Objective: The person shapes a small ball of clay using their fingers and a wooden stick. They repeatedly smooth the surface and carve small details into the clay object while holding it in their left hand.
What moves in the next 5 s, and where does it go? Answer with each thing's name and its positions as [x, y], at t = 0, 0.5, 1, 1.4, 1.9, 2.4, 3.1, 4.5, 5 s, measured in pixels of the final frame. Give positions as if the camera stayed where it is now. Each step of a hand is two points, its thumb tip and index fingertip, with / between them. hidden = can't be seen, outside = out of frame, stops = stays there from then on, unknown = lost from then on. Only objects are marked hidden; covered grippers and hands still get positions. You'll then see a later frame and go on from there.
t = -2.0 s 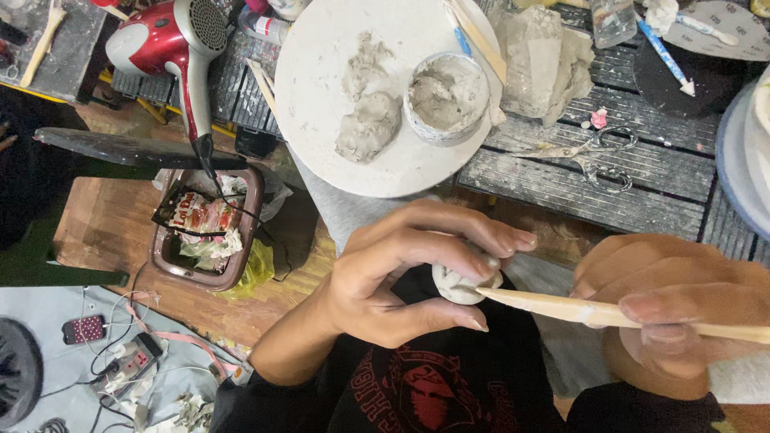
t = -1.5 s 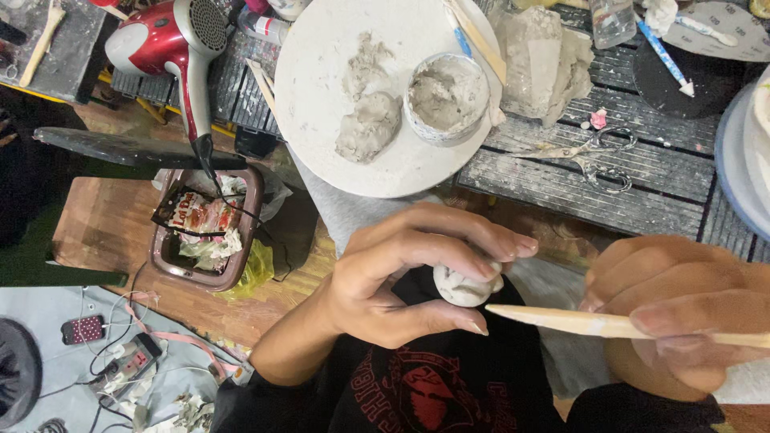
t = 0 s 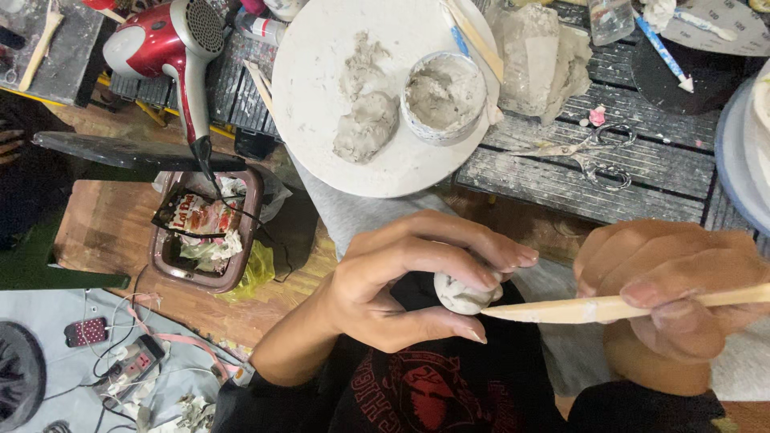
small grey clay figure: [466, 290] [460, 281] [443, 257] [432, 252] [431, 229] [433, 236] [424, 254] [434, 287] [428, 261]
wooden modelling knife: [628, 306] [624, 312] [609, 314] [600, 300] [618, 252] [603, 320] [562, 347] [598, 368] [614, 326]
left hand: [479, 334]/[483, 279] [475, 318]/[479, 270] [459, 286]/[457, 253] [452, 282]/[447, 250] [444, 272]/[454, 205] [444, 283]/[455, 206] [429, 285]/[436, 247] [453, 326]/[445, 267] [450, 294]/[441, 240]
right hand: [674, 295]/[641, 289] [651, 324]/[632, 303] [594, 323]/[592, 296] [604, 304]/[597, 289] [623, 264]/[627, 250] [563, 323]/[576, 301] [538, 364]/[552, 346] [576, 376]/[592, 352] [605, 343]/[612, 314]

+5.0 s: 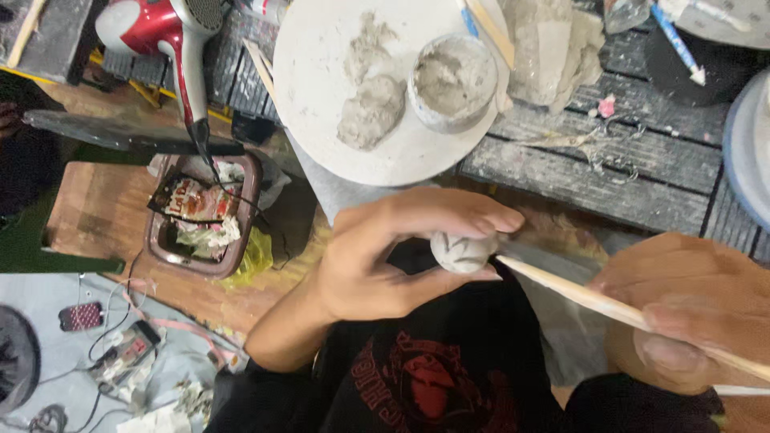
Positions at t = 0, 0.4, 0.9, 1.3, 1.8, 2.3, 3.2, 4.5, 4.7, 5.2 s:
small grey clay figure: [463, 250] [469, 240] [463, 235] [466, 241] [467, 249] [476, 258] [359, 156] [286, 54] [281, 54] [303, 72]
wooden modelling knife: [638, 318] [635, 302] [630, 267] [615, 252] [629, 241] [635, 254] [586, 168] [465, 167] [438, 151] [413, 148]
left hand: [482, 284]/[481, 229] [492, 254]/[494, 210] [487, 247]/[476, 202] [492, 252]/[454, 187] [486, 255]/[469, 213] [470, 258]/[458, 229] [236, 196]/[269, 47] [166, 89]/[65, 7] [174, 75]/[62, 19] [224, 90]/[137, 26]
right hand: [627, 334]/[637, 306] [650, 316]/[643, 294] [659, 275]/[648, 254] [635, 250]/[607, 234] [650, 240]/[625, 225] [658, 258]/[632, 238] [521, 178]/[525, 176] [331, 186]/[313, 177] [318, 182]/[297, 159] [317, 166]/[299, 150]

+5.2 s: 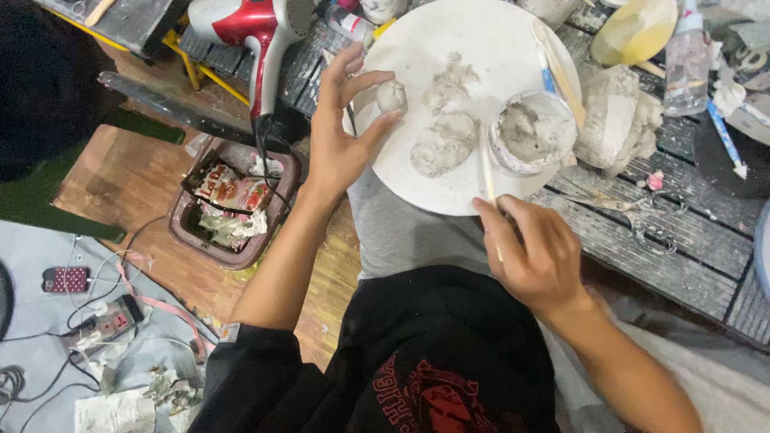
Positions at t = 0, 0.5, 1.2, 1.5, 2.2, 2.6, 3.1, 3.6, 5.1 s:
small grey clay figure: [391, 96] [378, 116] stops
wooden modelling knife: [491, 192] [481, 208] [467, 207] [456, 211] stops
left hand: [397, 120]/[354, 49] [391, 126]/[353, 58] [388, 113]/[387, 104] [547, 173]/[555, 171] [466, 131]/[464, 122] [384, 113]/[392, 106] [296, 121]/[291, 110] [261, 99]/[260, 90] [371, 124]/[363, 89]
right hand: [486, 216]/[481, 199] [468, 221]/[468, 199] [483, 235]/[497, 206] [576, 286]/[584, 264] outside [598, 118]/[611, 105] [430, 131]/[443, 116] [399, 154]/[416, 137] [532, 168]/[529, 165]

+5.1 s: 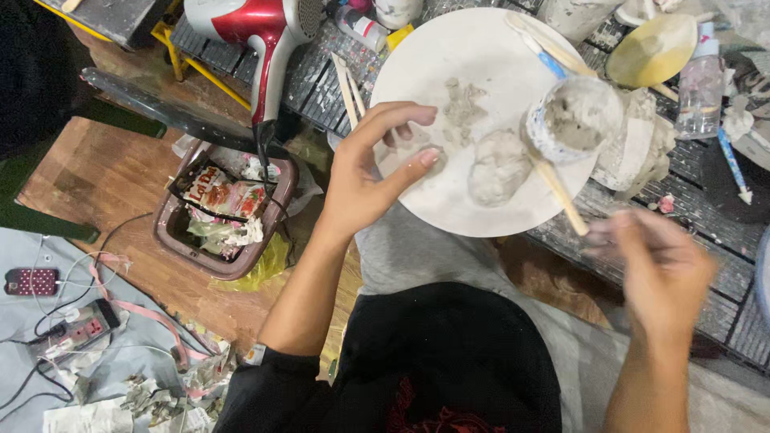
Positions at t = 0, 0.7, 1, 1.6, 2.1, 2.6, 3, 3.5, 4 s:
small grey clay figure: [432, 158] [432, 158] [432, 158] [432, 158] [418, 111] [445, 203] [535, 262] [703, 278] [657, 239]
left hand: [432, 164]/[427, 119] [455, 183]/[467, 90] [459, 170]/[474, 80] [440, 126]/[445, 61] [419, 137]/[414, 102] [415, 223]/[453, 192] [497, 274]/[542, 249] [654, 310]/[684, 247] [628, 264]/[634, 199]
right hand: [616, 216]/[610, 211] [479, 171]/[475, 151] [475, 164]/[473, 144] [505, 122]/[499, 114] [468, 250]/[470, 222] [513, 254]/[522, 228] [552, 315]/[615, 239] [682, 365]/outside [604, 318]/[663, 280]

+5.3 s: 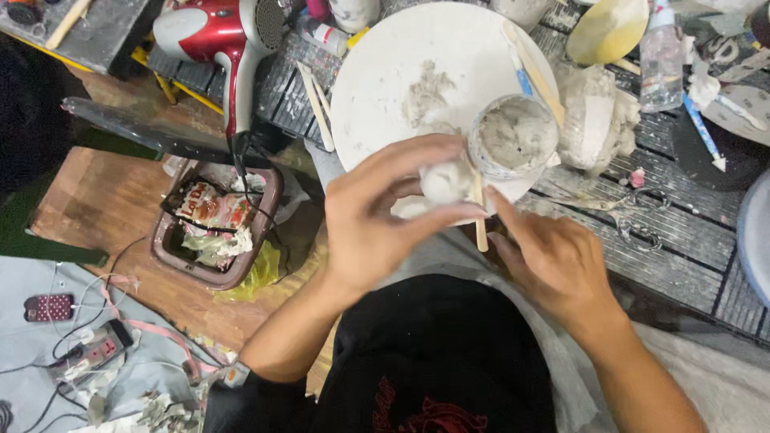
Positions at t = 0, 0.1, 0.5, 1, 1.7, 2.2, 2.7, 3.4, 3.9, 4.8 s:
small grey clay figure: [445, 182] [430, 158] [423, 178] [467, 219] [519, 249] [512, 248] [529, 266] [525, 264] [528, 265] [539, 237]
wooden modelling knife: [479, 204] [479, 204] [499, 212] [650, 220] [677, 298] [669, 314] [685, 322] [669, 320] [672, 324] [685, 289]
left hand: [467, 212]/[453, 147] [447, 186]/[436, 130] [430, 208]/[424, 155] [453, 247]/[475, 191] [497, 268]/[532, 217] [492, 268]/[526, 220] [505, 289]/[545, 235] [500, 287]/[540, 236] [503, 287]/[543, 237] [524, 250]/[551, 209]
right hand: [497, 237]/[492, 189] [491, 234]/[480, 191] [492, 237]/[498, 218] [699, 227]/[682, 223] outside/[715, 305] [751, 335]/[688, 320] outside/[729, 338] [754, 359]/[705, 334] [760, 368]/[729, 333] outside/[759, 296]

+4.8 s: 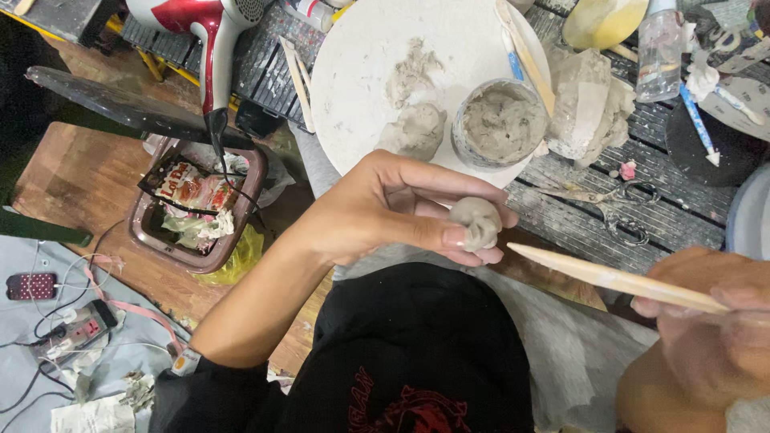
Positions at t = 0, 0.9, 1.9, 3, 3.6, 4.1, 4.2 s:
small grey clay figure: [475, 224] [504, 201] [521, 226] [527, 236] [511, 184] stops
wooden modelling knife: [644, 285] [667, 276] [659, 258] [672, 261] [646, 293] [634, 288] [630, 289]
left hand: [460, 238]/[495, 193] [482, 196]/[515, 171] [504, 218]/[531, 192] [504, 235]/[529, 210] [492, 208]/[509, 162] stops
right hand: [748, 335]/[719, 295] [755, 319]/[725, 298] [738, 291]/[718, 272] [729, 295]/[734, 269] [687, 337]/[682, 291] [671, 330]/[663, 287] [667, 325]/[665, 284]

